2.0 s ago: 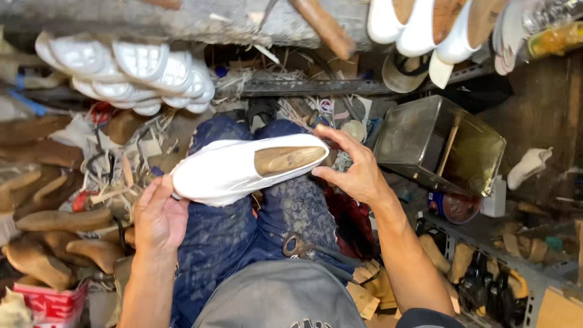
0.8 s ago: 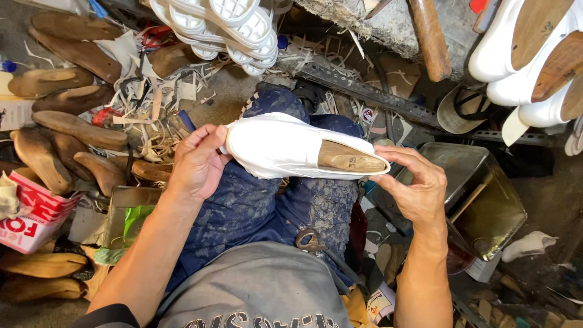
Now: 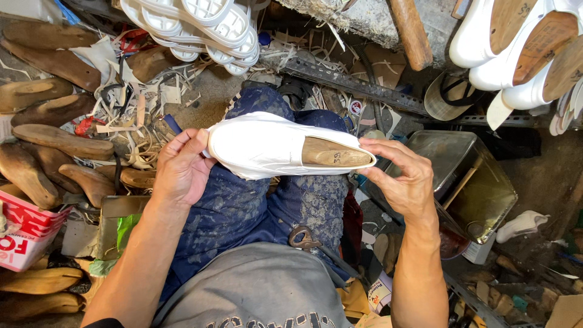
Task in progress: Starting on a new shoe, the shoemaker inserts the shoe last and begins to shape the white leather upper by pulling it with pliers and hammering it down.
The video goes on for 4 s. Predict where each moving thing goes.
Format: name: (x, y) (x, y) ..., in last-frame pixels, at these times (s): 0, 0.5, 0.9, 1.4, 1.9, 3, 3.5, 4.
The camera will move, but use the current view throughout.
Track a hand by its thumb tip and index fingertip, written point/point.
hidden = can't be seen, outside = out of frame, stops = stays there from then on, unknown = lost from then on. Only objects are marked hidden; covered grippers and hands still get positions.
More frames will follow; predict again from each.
white leather shoe on wooden last: (290, 148) (290, 150) (291, 149) (297, 158) (342, 218) (333, 275) (294, 276) (288, 257)
left hand: (204, 135)/(208, 142) (204, 139)/(208, 144) (207, 142)/(209, 146) (218, 154)/(219, 159) (299, 265)/(274, 219) (345, 312)/(355, 248) (306, 310)/(322, 259) (298, 288)/(318, 250)
right hand: (358, 171)/(365, 154) (353, 177)/(362, 155) (352, 174)/(359, 154) (341, 187)/(377, 148) (306, 237)/(334, 214) (491, 314)/(416, 237) (315, 322)/(329, 320) outside

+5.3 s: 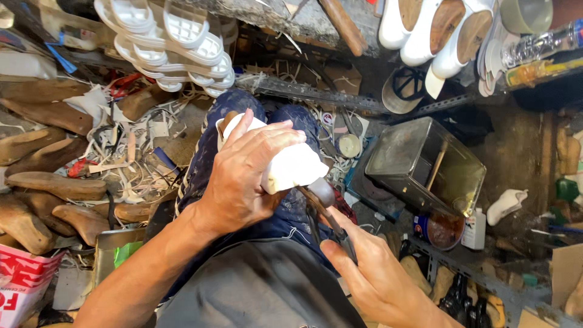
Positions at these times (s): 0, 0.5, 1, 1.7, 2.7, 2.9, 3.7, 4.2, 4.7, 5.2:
white leather shoe on wooden last: (282, 162) (291, 170) (283, 166) (277, 154) (255, 129) (254, 126) (226, 134) (247, 168) (252, 162) (278, 165)
metal lasting pliers: (326, 217) (329, 231) (334, 226) (319, 209) (300, 183) (295, 176) (285, 183) (293, 190) (301, 198) (309, 206)
wooden-handled hammer: (342, 23) (342, 23) (342, 23) (342, 23) (342, 23) (342, 23) (342, 23) (342, 23) (332, 7) (356, 116)
left hand: (287, 183)/(300, 145) (289, 189)/(310, 156) (287, 187)/(303, 150) (287, 175)/(292, 136) (262, 163)/(266, 109) (261, 155)/(261, 102) (229, 147)/(243, 118) (278, 229)/(266, 186) (288, 224)/(274, 176) (286, 129)/(291, 124)
right hand: (330, 250)/(325, 212) (334, 269)/(326, 264) (341, 263)/(323, 229) (323, 245)/(314, 223) (309, 221)/(307, 189) (304, 210)/(303, 182) (292, 209)/(277, 192) (348, 116)/(345, 96) (333, 12)/outside (341, 118)/(334, 114)

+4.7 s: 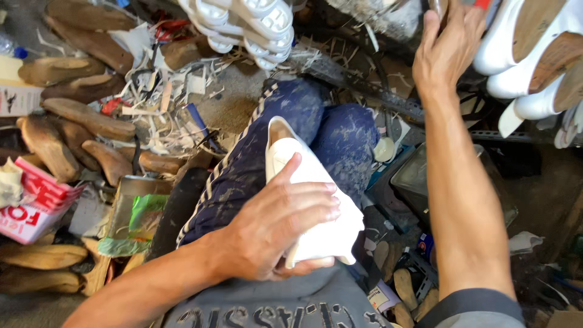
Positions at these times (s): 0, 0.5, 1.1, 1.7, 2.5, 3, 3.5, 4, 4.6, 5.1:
white leather shoe on wooden last: (312, 187) (319, 170) (320, 175) (320, 177) (324, 169) (323, 169) (320, 179) (316, 175) (316, 176) (321, 180)
wooden-handled hammer: (438, 9) (424, 150) (388, 173) (350, 228) (350, 228) (350, 228) (350, 228) (350, 228) (346, 225) (387, 154)
left hand: (335, 266)/(335, 214) (339, 134)/(344, 128) (333, 155)/(347, 126) (341, 133)/(343, 132) (341, 134)/(348, 131) (341, 137)/(345, 126) (347, 150)/(353, 127) (345, 148)/(352, 125) (337, 151)/(345, 126) (347, 157)/(351, 129)
right hand: (438, 16)/outside (408, 146)/(399, 137) (370, 162)/(376, 150) (441, 144)/(425, 142) outside (424, 30)/(418, 41) (356, 134)/(350, 143) (357, 131)/(350, 143) (342, 225)/(358, 233) (387, 172)/(397, 160)

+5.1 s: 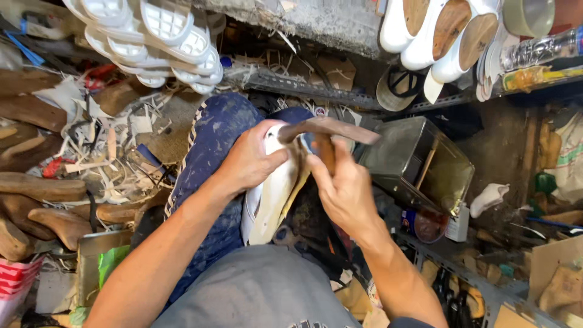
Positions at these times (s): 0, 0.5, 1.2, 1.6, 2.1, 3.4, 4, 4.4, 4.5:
white leather shoe on wooden last: (273, 187) (270, 188) (267, 154) (269, 158) (275, 158) (324, 209) (311, 159) (263, 161) (267, 165)
metal lasting pliers: (305, 249) (305, 249) (305, 249) (305, 249) (305, 249) (348, 261) (328, 203) (313, 235) (312, 237)
wooden-handled hammer: (325, 146) (329, 154) outside (337, 31) stops
left hand: (291, 159)/(289, 132) (287, 156)/(284, 131) (212, 201)/(212, 172) (236, 197)/(229, 166) (239, 190)/(244, 153) (316, 232)/(333, 182) (308, 188)/(324, 128) (301, 190)/(303, 138) (270, 198)/(269, 137)
right hand: (325, 162)/(333, 148) (313, 162)/(319, 152) (325, 30)/(339, 2) (319, 233)/(325, 225) (315, 176)/(318, 121) (357, 297)/(334, 274) (323, 229)/(310, 214) (316, 262)/(301, 252) (309, 264)/(299, 250)

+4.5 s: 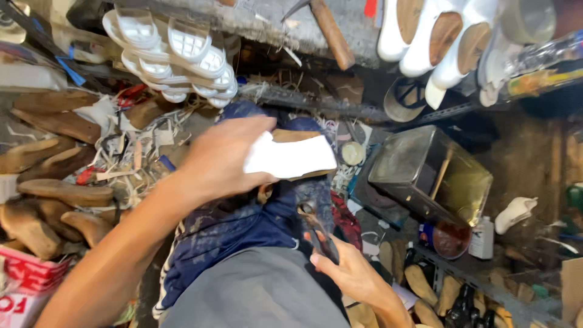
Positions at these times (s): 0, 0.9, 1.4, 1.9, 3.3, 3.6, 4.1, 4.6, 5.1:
white leather shoe on wooden last: (271, 157) (282, 176) (278, 172) (281, 170) (278, 137) (278, 139) (285, 151) (293, 144) (289, 144)
metal lasting pliers: (316, 231) (298, 229) (297, 225) (300, 223) (289, 182) (286, 181) (287, 199) (285, 202) (295, 171)
left hand: (274, 187)/(273, 131) (249, 207)/(254, 187) (245, 202)/(251, 182) (248, 199)/(254, 180) (250, 161)/(248, 140) (246, 163)/(246, 138) (258, 191)/(260, 154) (265, 163)/(262, 147) (259, 161)/(256, 143)
right hand: (312, 254)/(304, 243) (296, 251)/(291, 230) (297, 249)/(289, 236) (300, 246)/(295, 225) (290, 192)/(287, 180) (283, 189)/(283, 190) (291, 205)/(291, 215) (289, 223)/(280, 206) (301, 192)/(300, 167)

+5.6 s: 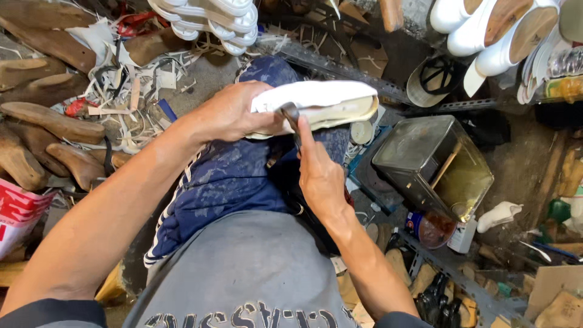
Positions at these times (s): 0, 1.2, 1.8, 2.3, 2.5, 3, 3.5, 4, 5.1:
white leather shoe on wooden last: (312, 105) (296, 106) (285, 121) (303, 105) (306, 99) (312, 105) (314, 101) (306, 107) (307, 113)
metal lasting pliers: (296, 129) (333, 170) (333, 165) (341, 139) (341, 133) (346, 136) (349, 137) (334, 164) (346, 142)
left hand: (279, 125)/(279, 104) (314, 134)/(319, 97) (306, 145)/(322, 108) (317, 128)/(325, 94) (323, 120)/(337, 88) (334, 119)/(333, 95) (338, 116)/(335, 96) (323, 134)/(355, 103) (328, 126)/(337, 104)
right hand: (308, 158)/(310, 129) (334, 188)/(329, 183) (333, 187)/(330, 174) (342, 158)/(333, 162) (343, 154)/(334, 157) (346, 155)/(341, 158) (350, 157)/(345, 150) (337, 181)/(333, 175) (336, 163)/(347, 135)

